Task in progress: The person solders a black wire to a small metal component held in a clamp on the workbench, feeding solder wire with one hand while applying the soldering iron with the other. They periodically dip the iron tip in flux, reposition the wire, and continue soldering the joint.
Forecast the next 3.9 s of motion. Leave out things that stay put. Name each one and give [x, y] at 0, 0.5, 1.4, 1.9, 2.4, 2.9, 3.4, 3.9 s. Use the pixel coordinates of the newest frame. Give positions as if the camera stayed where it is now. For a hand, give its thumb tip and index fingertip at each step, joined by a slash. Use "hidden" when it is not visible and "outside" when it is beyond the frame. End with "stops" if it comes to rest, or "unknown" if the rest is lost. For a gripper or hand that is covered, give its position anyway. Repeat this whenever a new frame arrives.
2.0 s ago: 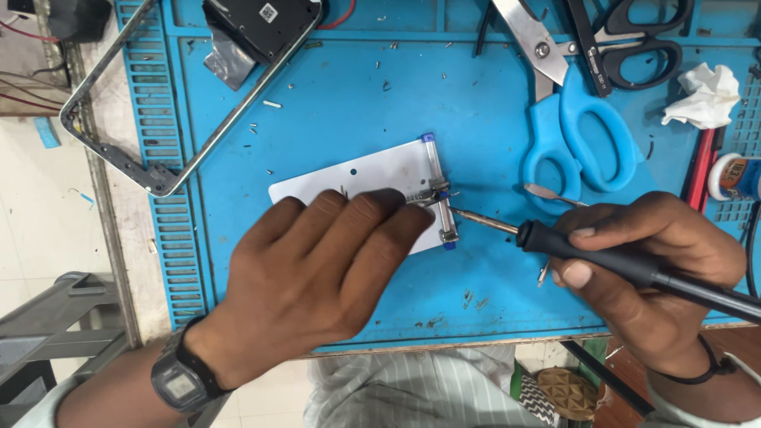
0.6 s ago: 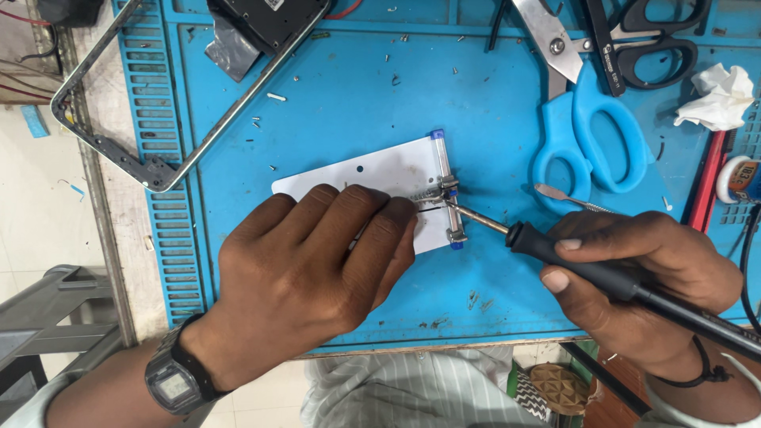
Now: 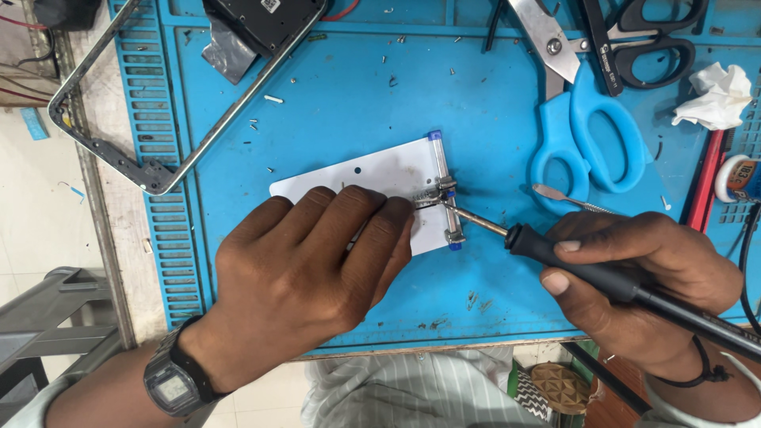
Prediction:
right hand: [552, 265]/[577, 244] [569, 260]/[593, 237] [568, 247]/[588, 236] [562, 253]/[584, 238] [560, 252]/[582, 238] [569, 259]/[594, 240] [554, 260]/[578, 240] [552, 265]/[576, 242]

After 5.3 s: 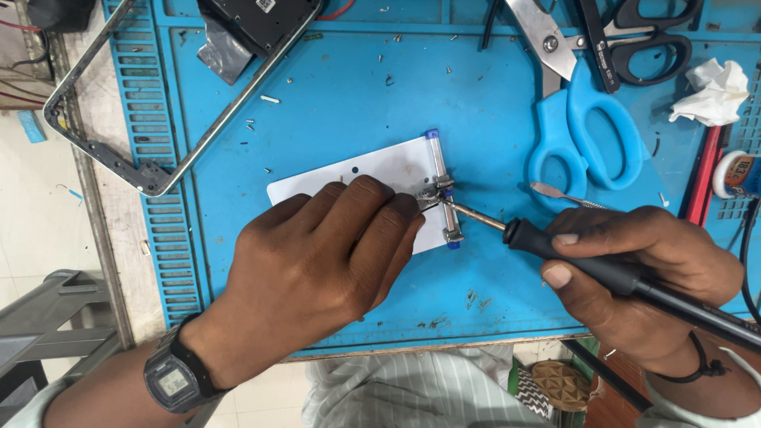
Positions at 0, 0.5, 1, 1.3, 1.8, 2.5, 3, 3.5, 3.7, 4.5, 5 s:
black-handled soldering iron: [603, 269] [604, 269] [607, 274] [619, 270] [612, 267] [601, 288] [603, 295] [602, 292] [600, 292] [615, 287] [640, 264]
right hand: [553, 257]/[576, 236] [555, 257]/[575, 237] [556, 259]/[578, 238] [571, 256]/[595, 236] [561, 254]/[584, 235] [541, 273]/[563, 254] [542, 278]/[565, 259] [545, 271]/[573, 256] [544, 274]/[568, 256] [562, 277]/[583, 252] [590, 256]/[604, 234]

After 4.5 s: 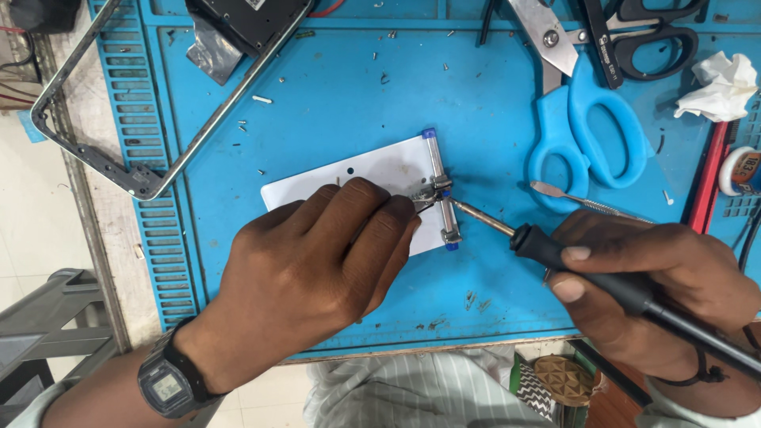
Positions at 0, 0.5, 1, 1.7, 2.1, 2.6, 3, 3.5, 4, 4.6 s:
black-handled soldering iron: [614, 285] [639, 262] [594, 293] [571, 328] [569, 331] [612, 314] [629, 280] [620, 278] [610, 274] [609, 279]
right hand: [560, 275]/[581, 251] [588, 254]/[603, 232] [527, 279]/[552, 254] [511, 290]/[527, 268] [519, 311]/[522, 271] [547, 291]/[565, 247] [589, 270]/[589, 239] [580, 264]/[590, 242] [570, 260]/[579, 243] [568, 268]/[579, 247]

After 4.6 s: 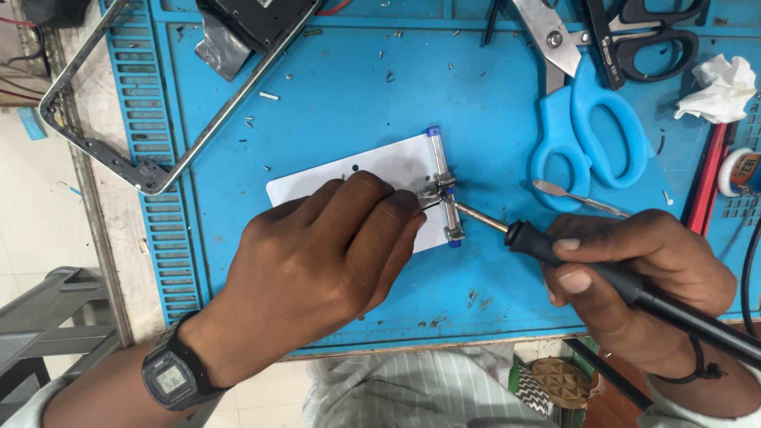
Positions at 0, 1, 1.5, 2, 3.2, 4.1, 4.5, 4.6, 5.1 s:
black-handled soldering iron: [606, 277] [600, 288] [599, 308] [612, 296] [594, 296] stops
right hand: [566, 266]/[578, 246] [548, 274]/[568, 255] [550, 286]/[570, 265] [565, 283]/[581, 259] [541, 278]/[559, 256] [549, 276]/[565, 255] [547, 278]/[563, 255] [544, 279]/[560, 255] [541, 277]/[556, 254]

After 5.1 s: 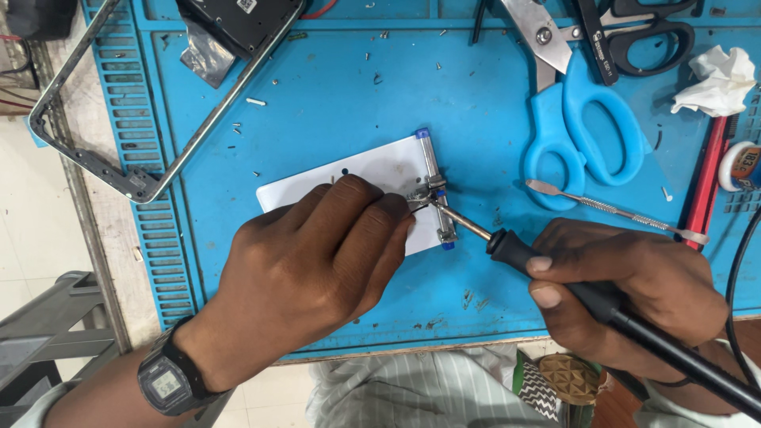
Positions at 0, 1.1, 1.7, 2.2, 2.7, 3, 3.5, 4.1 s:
black-handled soldering iron: [587, 296] [602, 300] [616, 304] [669, 310] outside outside outside outside
thin black wire: [417, 209] [418, 210] [417, 210] [406, 217] [372, 235] [363, 236] [359, 236] [354, 233]
left hand: [397, 226]/[381, 215] [400, 225]/[379, 220] [398, 223]/[376, 224] [399, 231]/[379, 221] [386, 227]/[370, 235] [379, 226]/[368, 228] [373, 224]/[364, 226] [369, 224]/[359, 226]
right hand: [535, 278]/[549, 255] [552, 282]/[571, 260] [570, 287]/[589, 261] [614, 297]/[629, 264] outside outside outside outside

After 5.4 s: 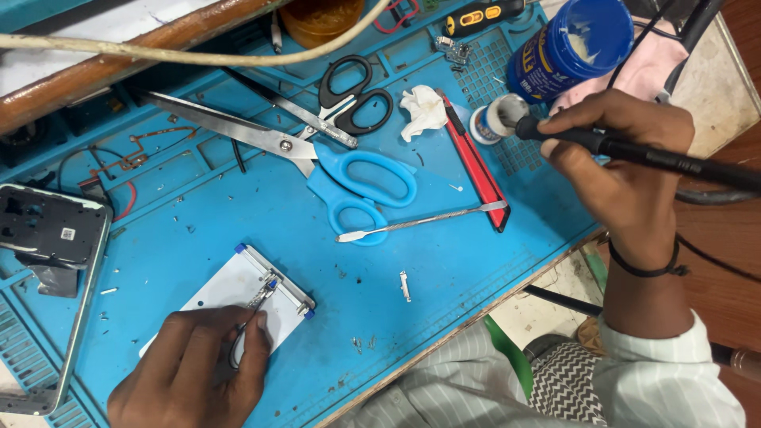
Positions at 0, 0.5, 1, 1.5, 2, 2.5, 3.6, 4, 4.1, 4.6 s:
black-handled soldering iron: [618, 147] [632, 217] [596, 305] [557, 220] [431, 264] [407, 289] stops
thin black wire: [241, 328] [242, 327] [245, 326] [257, 309] stops
left hand: [253, 315]/[243, 321] [254, 314]/[243, 318] [253, 315]/[243, 319] [253, 323]/[236, 333] [253, 325]/[231, 335] [253, 323]/[233, 330] [250, 324]/[231, 328] [253, 324]/[235, 329] stops
right hand: [555, 143]/[556, 126] [576, 181]/[596, 164] [537, 264]/[564, 258] [557, 214]/[544, 209] [403, 257]/[418, 239] [370, 288]/[391, 261] [367, 283]/[387, 260] [369, 283]/[389, 260] [366, 284]/[385, 262] [367, 285]/[387, 266]

